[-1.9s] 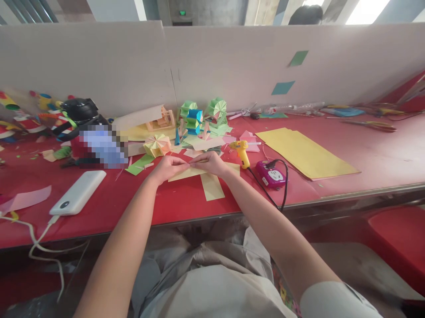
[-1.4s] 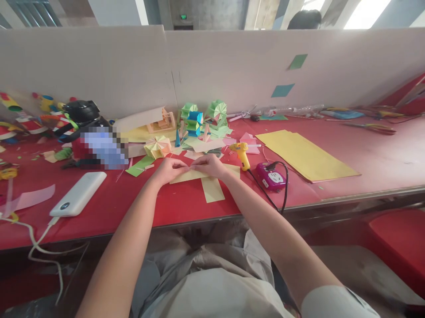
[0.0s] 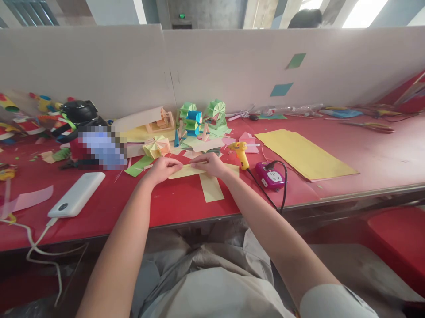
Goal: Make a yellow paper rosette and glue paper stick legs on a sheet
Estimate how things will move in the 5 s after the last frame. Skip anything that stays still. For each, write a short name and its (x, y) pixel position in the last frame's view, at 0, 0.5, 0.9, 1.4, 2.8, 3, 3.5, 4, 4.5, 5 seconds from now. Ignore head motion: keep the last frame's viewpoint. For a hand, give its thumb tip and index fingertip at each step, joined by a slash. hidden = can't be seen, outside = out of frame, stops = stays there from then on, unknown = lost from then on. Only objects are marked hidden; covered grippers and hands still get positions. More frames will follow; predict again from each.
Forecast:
left hand: (185, 166)/(184, 166) (182, 165)/(181, 165) (179, 162)/(177, 162) (178, 162)/(176, 163) (182, 166)/(181, 162) (184, 166)/(182, 164) (184, 165)/(182, 162) (186, 164)/(184, 163) stops
right hand: (191, 166)/(189, 165) (192, 164)/(193, 165) (193, 161)/(195, 164) (193, 160)/(198, 165) (195, 163)/(194, 161) stops

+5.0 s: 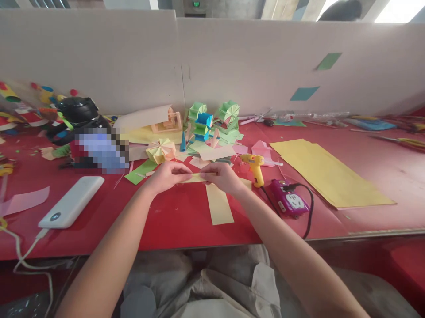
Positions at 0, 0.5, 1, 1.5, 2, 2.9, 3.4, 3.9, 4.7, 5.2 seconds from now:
rolled yellow paper strip: (196, 178) (195, 164) (195, 167) (195, 165) (197, 173) (198, 182) (199, 187) stops
left hand: (195, 175)/(193, 174) (190, 164)/(189, 162) (191, 165)/(190, 165) (190, 165)/(189, 165) (193, 176)/(194, 175) (199, 195)/(199, 165) (200, 198)/(202, 171) (202, 198)/(202, 171) (203, 197)/(203, 174) (204, 198)/(203, 166)
right hand: (198, 173)/(200, 175) (201, 161)/(202, 163) (200, 162)/(202, 166) (200, 162)/(202, 164) (201, 166)/(202, 164) (192, 172)/(202, 179) (198, 176)/(197, 172) (236, 185)/(245, 192) (251, 183)/(269, 194) (250, 167)/(255, 167)

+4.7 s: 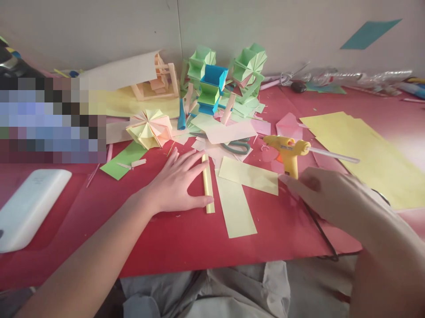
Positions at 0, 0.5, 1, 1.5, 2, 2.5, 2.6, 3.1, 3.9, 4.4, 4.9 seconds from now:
yellow hot glue gun: (290, 150) (286, 143) (262, 147) (238, 151) (239, 155) (243, 168) (243, 170) (245, 179) (247, 189) (249, 194) (251, 203)
left hand: (214, 201)/(211, 164) (215, 201)/(211, 154) (216, 201)/(210, 145) (215, 202)/(210, 147) unknown
right hand: (280, 180)/(304, 194) (282, 157)/(287, 156) unknown

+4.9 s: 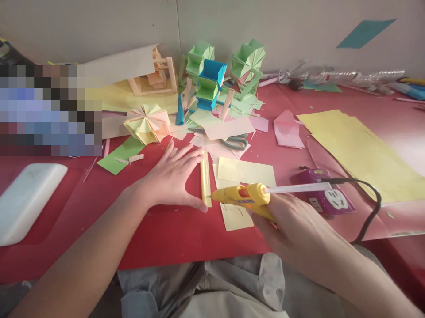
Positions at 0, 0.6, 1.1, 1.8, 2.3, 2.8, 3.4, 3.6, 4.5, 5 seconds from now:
yellow hot glue gun: (248, 196) (249, 205) (305, 175) (296, 139) (258, 157) stops
right hand: (263, 210)/(276, 226) (265, 219)/(282, 239) (284, 191)/(308, 206) (281, 150)/(291, 146) (298, 161)/(339, 136) (285, 170)/(295, 161) (220, 196)/(211, 203) (218, 193)/(203, 193) (222, 189)/(209, 190) (221, 189)/(208, 190)

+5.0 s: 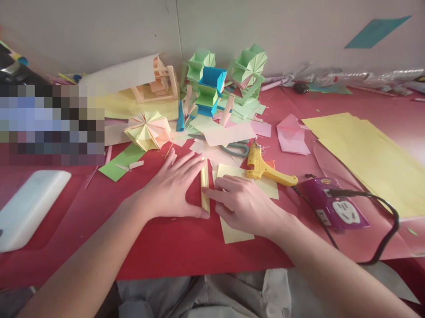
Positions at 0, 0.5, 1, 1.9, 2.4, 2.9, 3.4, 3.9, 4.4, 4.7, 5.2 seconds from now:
left hand: (211, 218)/(211, 160) (210, 216)/(211, 161) (213, 211)/(209, 161) (209, 210)/(210, 162) (208, 210)/(209, 162) (206, 191)/(205, 168) (207, 205)/(211, 163) stops
right hand: (220, 198)/(207, 198) (220, 197)/(207, 197) (219, 197)/(206, 195) (221, 192)/(206, 190) (218, 196)/(207, 195) (219, 196)/(214, 201) (220, 196)/(208, 196) (222, 196)/(206, 196) (228, 185)/(219, 193) (229, 186)/(220, 193) (235, 169)/(220, 167)

